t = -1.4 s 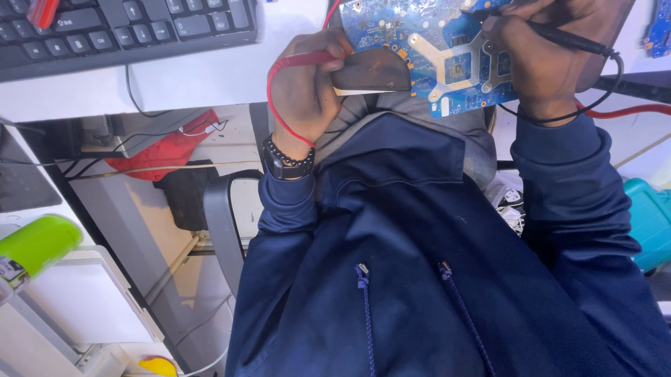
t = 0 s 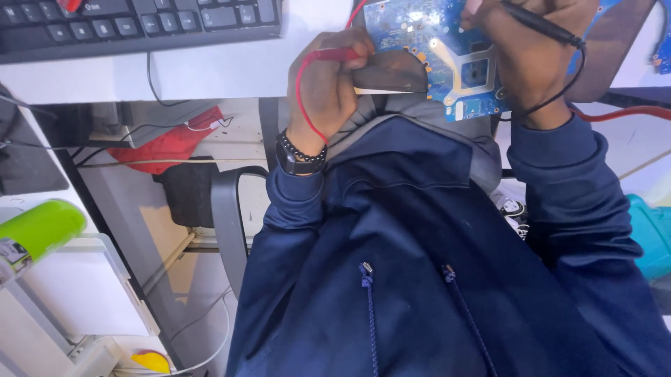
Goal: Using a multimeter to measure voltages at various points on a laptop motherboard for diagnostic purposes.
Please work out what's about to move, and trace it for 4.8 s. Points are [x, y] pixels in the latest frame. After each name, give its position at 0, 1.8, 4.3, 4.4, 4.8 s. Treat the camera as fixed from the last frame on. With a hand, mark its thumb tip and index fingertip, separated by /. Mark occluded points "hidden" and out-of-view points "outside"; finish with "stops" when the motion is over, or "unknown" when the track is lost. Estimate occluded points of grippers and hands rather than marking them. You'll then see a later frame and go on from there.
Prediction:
black multimeter probe: [537, 22] [527, 30] [519, 33] stops
right hand: outside/[473, 12] outside/[487, 35] [464, 4]/[480, 21] unknown

